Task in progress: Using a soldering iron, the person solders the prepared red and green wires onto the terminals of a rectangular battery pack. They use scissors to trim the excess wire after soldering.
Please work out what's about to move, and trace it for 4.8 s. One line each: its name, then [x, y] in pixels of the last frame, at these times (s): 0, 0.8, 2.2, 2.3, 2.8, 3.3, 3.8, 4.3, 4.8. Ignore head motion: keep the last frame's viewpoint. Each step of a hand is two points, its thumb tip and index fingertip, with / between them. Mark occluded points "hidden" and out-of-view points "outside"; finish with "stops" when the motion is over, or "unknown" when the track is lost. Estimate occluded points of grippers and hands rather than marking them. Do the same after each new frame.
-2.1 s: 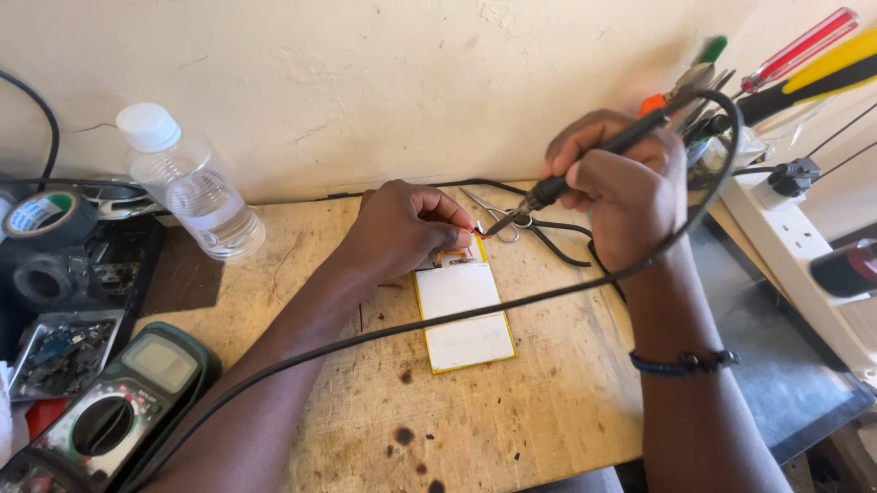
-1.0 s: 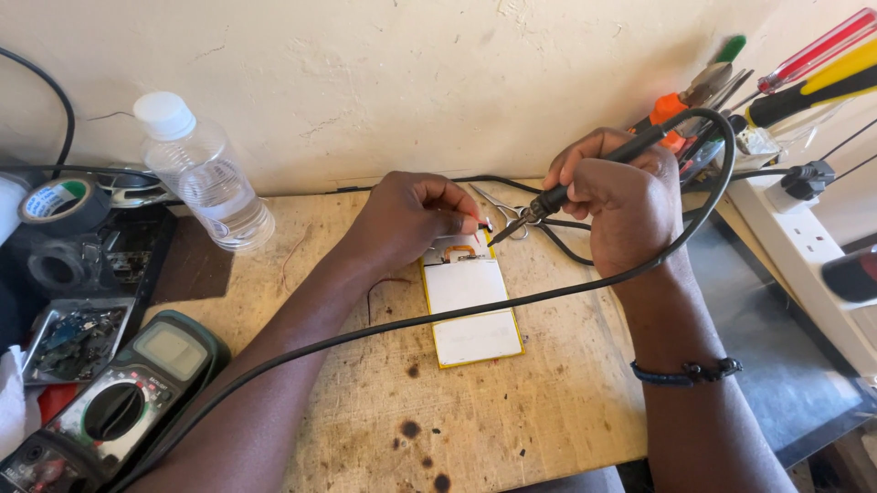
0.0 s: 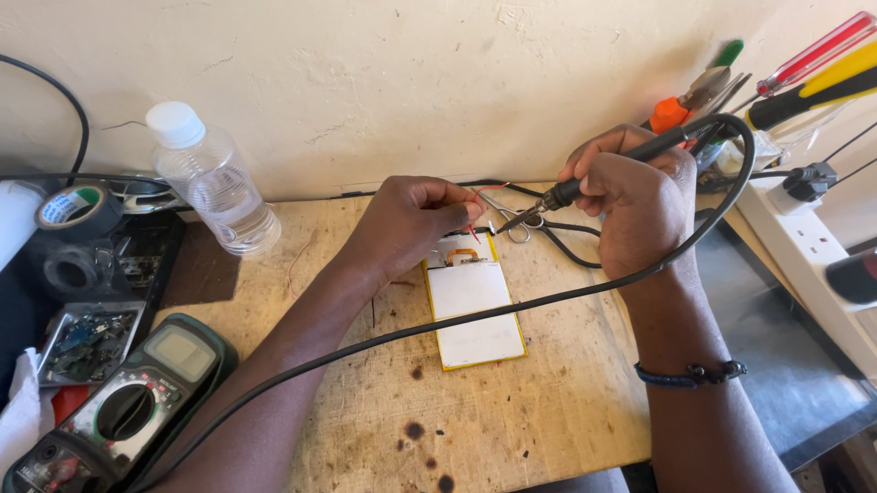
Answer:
black corded soldering iron: [589, 179] [592, 175] [531, 148] [525, 153] [530, 150] [617, 136] [590, 186] [571, 191] [564, 195]
short bright red wire: [473, 208] [464, 190] [470, 182] [467, 175] [476, 179] [469, 198] [479, 209] stops
left hand: [474, 215]/[483, 207] [467, 212]/[482, 196] [474, 191]/[473, 170] [469, 187]/[469, 168] [489, 204]/[500, 195] [472, 226]/[473, 223] [472, 237]/[477, 228] [470, 251]/[482, 237] [469, 250]/[482, 238]
right hand: [585, 184]/[576, 176] [587, 182]/[579, 174] [505, 204]/[511, 185] [496, 210]/[502, 193] [505, 198]/[509, 180] [619, 135]/[604, 126] [582, 185]/[567, 186] [559, 191]/[548, 185] [557, 192]/[542, 184]

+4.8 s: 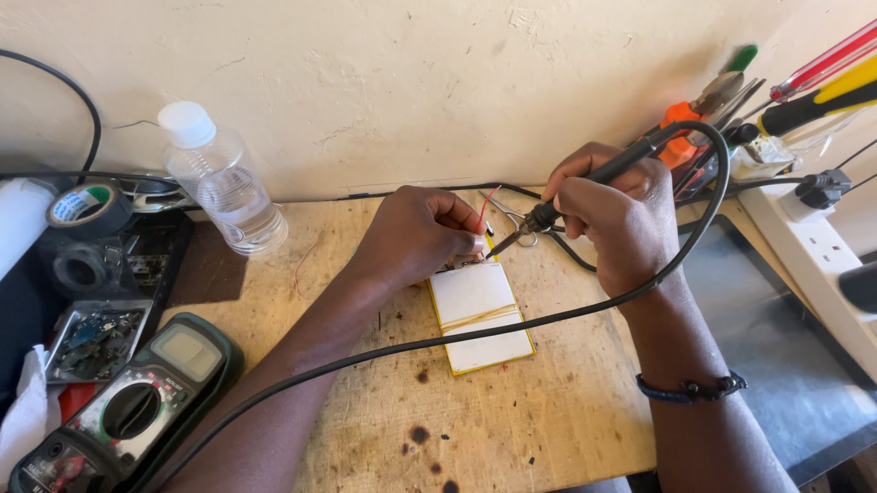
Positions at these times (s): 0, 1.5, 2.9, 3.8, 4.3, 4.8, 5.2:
right hand: [564, 195]/[548, 187] [556, 199]/[542, 191] [552, 202]/[537, 192] [546, 207]/[532, 196] [547, 210]/[532, 206] stops

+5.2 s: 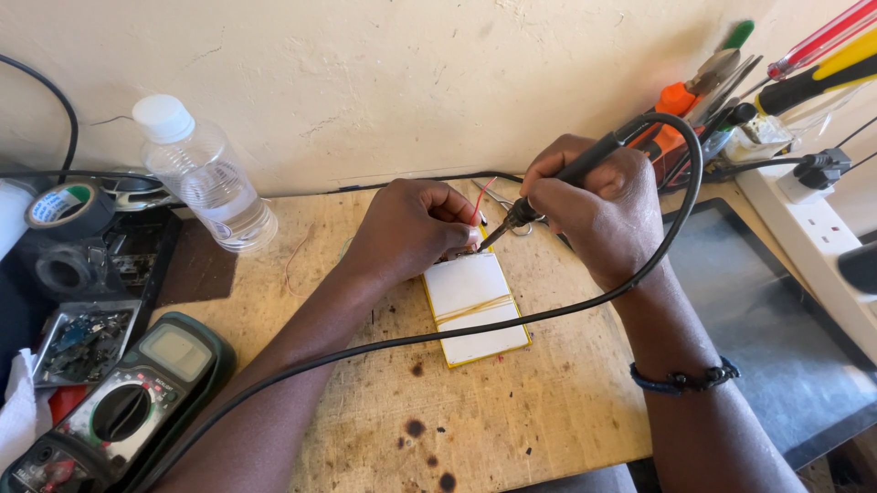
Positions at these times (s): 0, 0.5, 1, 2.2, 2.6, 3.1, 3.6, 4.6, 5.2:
black corded soldering iron: [548, 190] [555, 188] [555, 190] [582, 174] [598, 169] [599, 167] [570, 167] [545, 176] [542, 177]
short bright red wire: [477, 207] [476, 206] [477, 206] [482, 217] [476, 236] [463, 235] [447, 239] stops
left hand: [469, 242]/[482, 229] [468, 242]/[478, 229] [466, 241]/[477, 228] [469, 234]/[478, 219] [490, 215]/[488, 191] [458, 194]/[470, 186] [443, 211]/[455, 208] stops
right hand: [536, 193]/[520, 190] [542, 192]/[528, 184] [546, 190]/[530, 184] [572, 173]/[560, 167] [588, 169]/[575, 158] [588, 167]/[578, 157] [561, 167]/[549, 160] [535, 178]/[520, 171] [534, 179]/[518, 172]

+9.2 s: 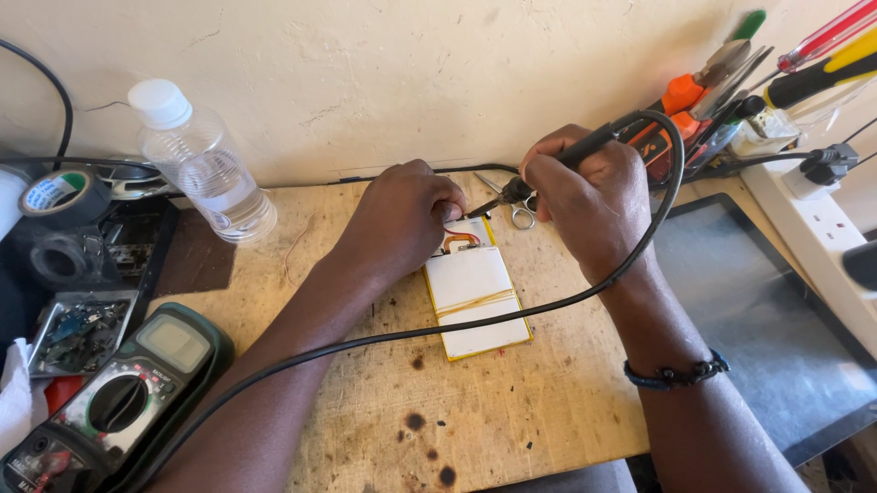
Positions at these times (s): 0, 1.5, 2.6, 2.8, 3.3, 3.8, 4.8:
black corded soldering iron: [541, 171] [539, 172] [558, 162] [559, 161] [562, 161] [533, 126] [506, 114]
short dark red wire: [373, 305] [373, 305] [373, 305] [373, 305] [373, 305] [373, 305] [392, 305]
left hand: [444, 204]/[458, 204] [443, 203]/[459, 203] [442, 203]/[458, 202] [444, 201]/[460, 198] [436, 186]/[447, 186] [360, 189]/[365, 206] [410, 292]/[395, 282]
right hand: [538, 166]/[518, 163] [535, 165]/[515, 166] [550, 154]/[535, 152] [553, 154]/[537, 150] [559, 147]/[542, 146] [525, 111]/[512, 125] [496, 105]/[491, 129]

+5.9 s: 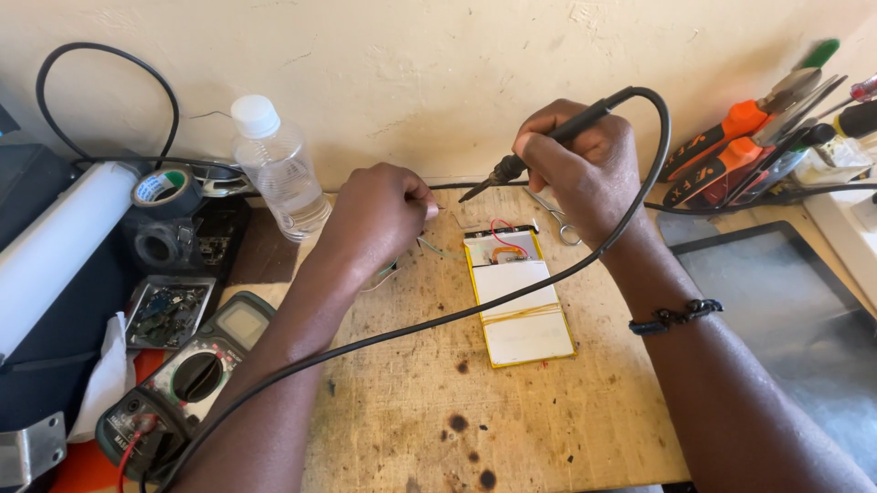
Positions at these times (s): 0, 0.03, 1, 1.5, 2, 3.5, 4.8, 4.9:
black corded soldering iron: [536, 151] [536, 150] [544, 99] [502, 142] [502, 134] [527, 147] [518, 157] [515, 158]
short dark red wire: [430, 212] [430, 212] [454, 201] [472, 208] [469, 211] [435, 217] stops
left hand: [423, 204]/[432, 211] [423, 204]/[433, 212] [441, 209]/[456, 216] [466, 216]/[467, 224] [460, 216]/[466, 221] [421, 207]/[433, 216] [429, 208]/[438, 214] [429, 207]/[438, 214]
right hand: [524, 139]/[510, 144] [523, 139]/[509, 144] [538, 117]/[515, 85] [485, 205]/[468, 151] [492, 189]/[472, 146] [520, 140]/[503, 144] [510, 148]/[492, 152] [510, 148]/[492, 152]

